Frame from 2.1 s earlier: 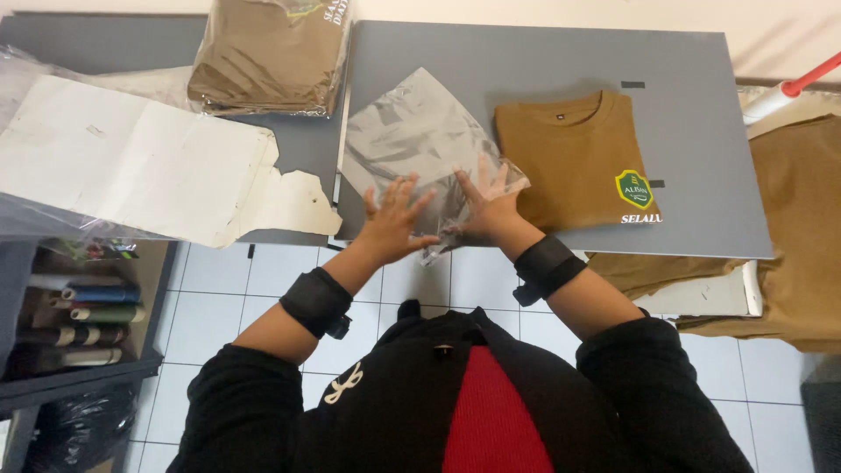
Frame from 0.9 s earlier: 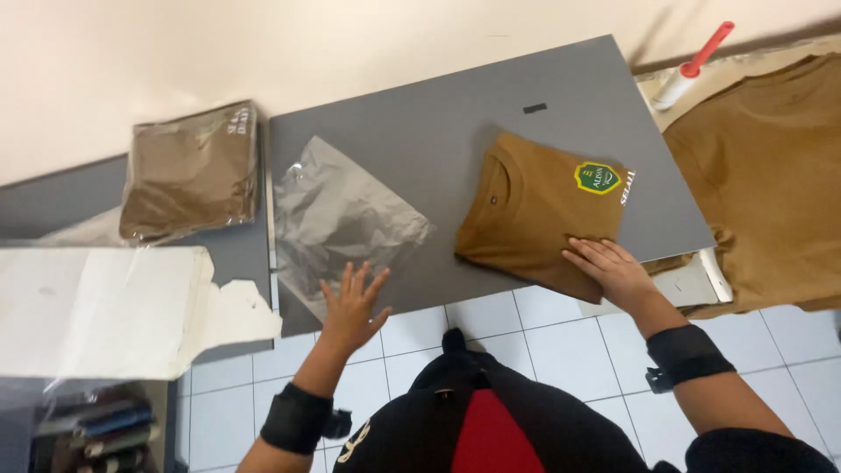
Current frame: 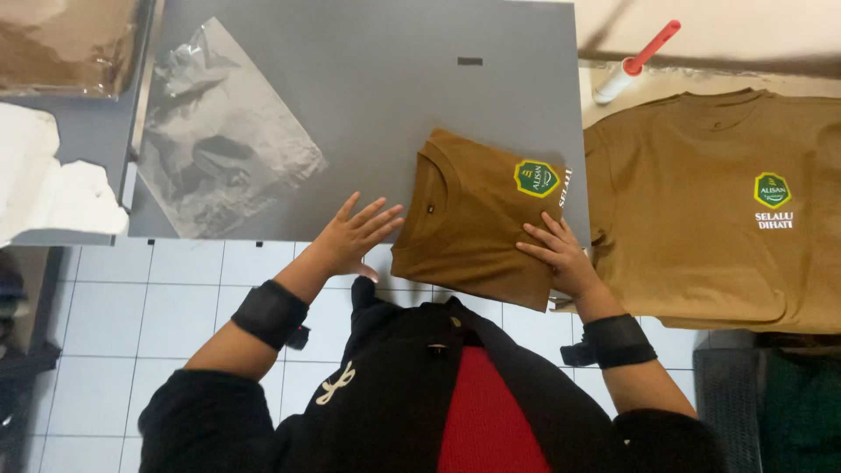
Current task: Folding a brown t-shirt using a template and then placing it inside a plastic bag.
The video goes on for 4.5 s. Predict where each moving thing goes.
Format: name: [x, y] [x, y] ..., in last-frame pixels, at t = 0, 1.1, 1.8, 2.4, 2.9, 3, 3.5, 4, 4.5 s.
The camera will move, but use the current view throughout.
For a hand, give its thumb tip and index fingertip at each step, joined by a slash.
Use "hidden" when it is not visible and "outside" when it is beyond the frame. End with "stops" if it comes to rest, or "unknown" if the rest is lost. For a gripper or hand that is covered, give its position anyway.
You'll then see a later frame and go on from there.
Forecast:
folded brown t-shirt: [481, 221] [489, 194] [486, 214] [483, 240] [452, 264] [446, 261] [442, 295] [372, 293] [343, 272]
clear plastic bag: [223, 137] [223, 137] [223, 137] [223, 137] [223, 137] [223, 137] [235, 144] [217, 151] [227, 163]
left hand: [371, 283]/[400, 220] [432, 199]/[421, 193] [432, 201]/[415, 208] [437, 218]/[428, 208] [414, 256]/[435, 228] [404, 254]/[417, 216] [251, 244]/[253, 220] [268, 212]/[268, 205] [274, 223]/[280, 212]
right hand: [538, 257]/[518, 245] [546, 203]/[551, 206] [526, 213]/[532, 202] [472, 231]/[465, 204] [450, 256]/[436, 231] [455, 254]/[440, 231] [453, 296]/[444, 284] [383, 301]/[372, 272] [346, 284]/[343, 253]

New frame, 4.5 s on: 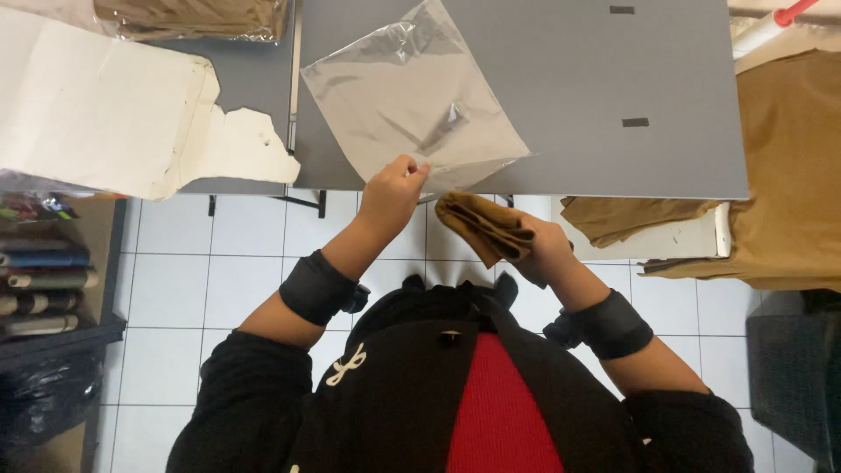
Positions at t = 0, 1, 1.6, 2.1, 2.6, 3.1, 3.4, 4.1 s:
folded brown t-shirt: [489, 231] [486, 250] [503, 179] [482, 156] [504, 131] [486, 131] [473, 149] [478, 140]
clear plastic bag: [413, 105] [492, 96] [506, 70] [459, 48] [485, 34] [477, 39] [447, 44] [424, 43]
left hand: [421, 177]/[429, 165] [508, 208]/[525, 195] [444, 120]/[481, 121] [417, 114]/[451, 107] [488, 136]/[449, 87] [444, 149]/[424, 111] [413, 143]/[400, 129] [412, 156]/[408, 154]
right hand: [493, 244]/[493, 211] [481, 194]/[485, 181] [509, 128]/[525, 106] [490, 110]/[501, 84] [513, 80]/[523, 59] [517, 168]/[512, 138] [438, 195]/[418, 186] [425, 156]/[421, 130]

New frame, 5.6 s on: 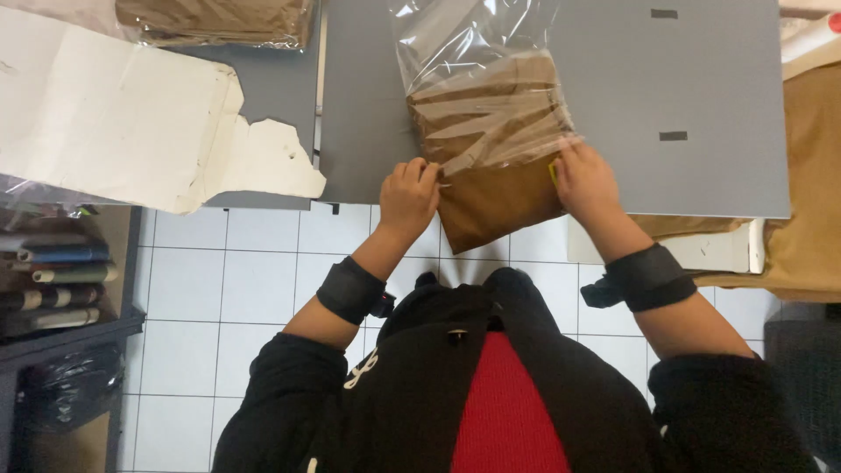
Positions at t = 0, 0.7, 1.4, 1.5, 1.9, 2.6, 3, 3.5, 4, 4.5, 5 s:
folded brown t-shirt: [489, 151] [501, 145] [488, 141] [486, 139] [498, 132] [487, 144] [476, 138] [484, 133] [495, 134] [531, 155] [527, 151]
clear plastic bag: [484, 81] [483, 59] [483, 62] [476, 71] [482, 54] [486, 60] [484, 54] [486, 64] [489, 74] [514, 88] [496, 85]
left hand: [435, 185]/[434, 167] [548, 212]/[541, 191] [548, 154]/[528, 121] [546, 152]/[536, 119] [558, 149]/[557, 111] [546, 146]/[544, 111] [550, 123]/[545, 91] [558, 106]/[548, 68] [501, 153]/[459, 119] [445, 177]/[433, 166] [448, 183]/[447, 180]
right hand: [555, 161]/[557, 138] [568, 136]/[569, 125] [555, 125]/[563, 114] [553, 128]/[561, 111] [562, 116]/[568, 113] [564, 114]/[567, 106] [566, 117]/[568, 109] [569, 120]/[570, 111] [575, 130]/[575, 123] [561, 212]/[556, 199] [481, 193]/[472, 166]

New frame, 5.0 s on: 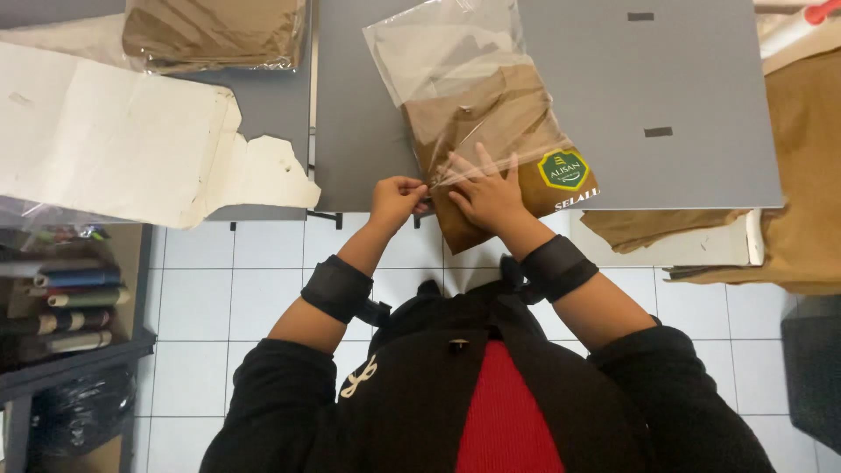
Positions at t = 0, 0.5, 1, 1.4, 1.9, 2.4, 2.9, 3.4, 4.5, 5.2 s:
folded brown t-shirt: [497, 152] [527, 147] [520, 143] [520, 144] [519, 142] [512, 149] [512, 151] [509, 150] [501, 176] [517, 241]
clear plastic bag: [465, 89] [503, 80] [487, 74] [490, 81] [490, 81] [493, 86] [483, 82] [493, 77] [478, 100] [496, 170]
left hand: [424, 187]/[424, 185] [449, 156]/[447, 162] [442, 162]/[438, 173] [420, 112]/[419, 120] [431, 110]/[424, 119] [438, 115]/[413, 102] [469, 175]/[472, 151] [446, 153]/[429, 146] [441, 140]/[417, 104] [433, 199]/[449, 186]
right hand: [454, 196]/[444, 169] [474, 165]/[473, 126] [444, 146]/[435, 114] [446, 161]/[429, 118] [460, 170]/[453, 131] [592, 158]/[601, 145] [570, 114]/[578, 107] [565, 130]/[578, 127] [562, 148]/[551, 155] [608, 230]/[594, 225]

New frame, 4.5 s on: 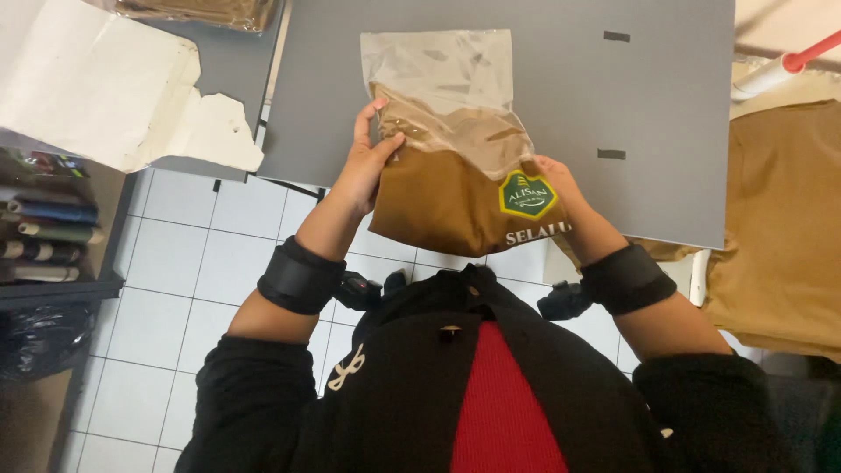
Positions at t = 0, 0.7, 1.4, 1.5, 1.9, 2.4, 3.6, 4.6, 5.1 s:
folded brown t-shirt: [463, 181] [467, 247] [506, 47] [504, 59] [528, 60] [491, 22] [475, 157] [425, 168] [408, 160]
clear plastic bag: [444, 102] [451, 174] [493, 99] [488, 114] [519, 85] [490, 29] [473, 171] [415, 176] [397, 169]
left hand: [400, 139]/[381, 101] [383, 197]/[402, 186] outside outside outside unknown
right hand: [528, 159]/[517, 165] [557, 245]/[545, 239] [722, 25]/[687, 69] [719, 41]/[688, 76] [766, 34]/[741, 81] outside [545, 218]/[559, 203] [535, 179]/[538, 180] [535, 189]/[539, 182]

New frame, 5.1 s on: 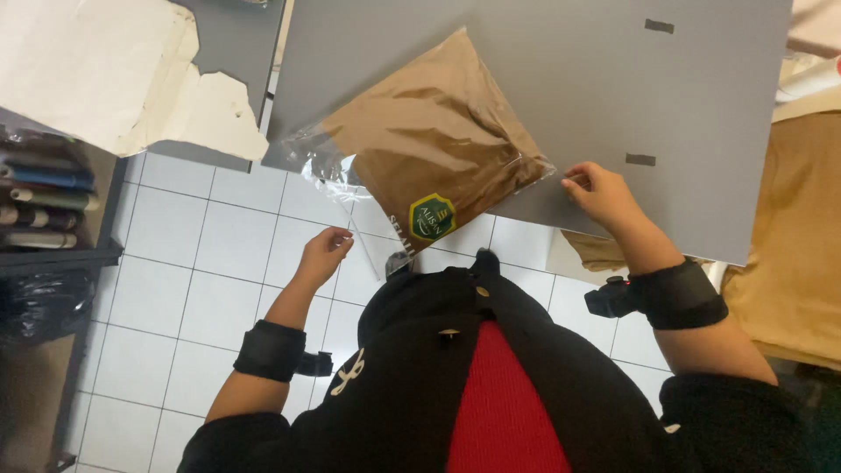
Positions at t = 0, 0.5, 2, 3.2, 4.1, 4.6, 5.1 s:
folded brown t-shirt: [431, 142] [444, 134] [519, 154] [526, 162] stops
clear plastic bag: [418, 150] [437, 144] [530, 159] [543, 164] [539, 159] [533, 168] [536, 161]
left hand: [348, 239]/[347, 235] [320, 217]/[318, 215] [465, 214]/[488, 191] [451, 70]/[437, 76] [453, 90]/[437, 92] [448, 86]/[441, 93] [447, 86]/[441, 91]
right hand: [563, 184]/[567, 176] [546, 130]/[563, 110] [650, 123]/[645, 131] [637, 100]/[615, 114] [622, 72]/[599, 72] [618, 98]/[605, 98] [606, 73]/[612, 83]

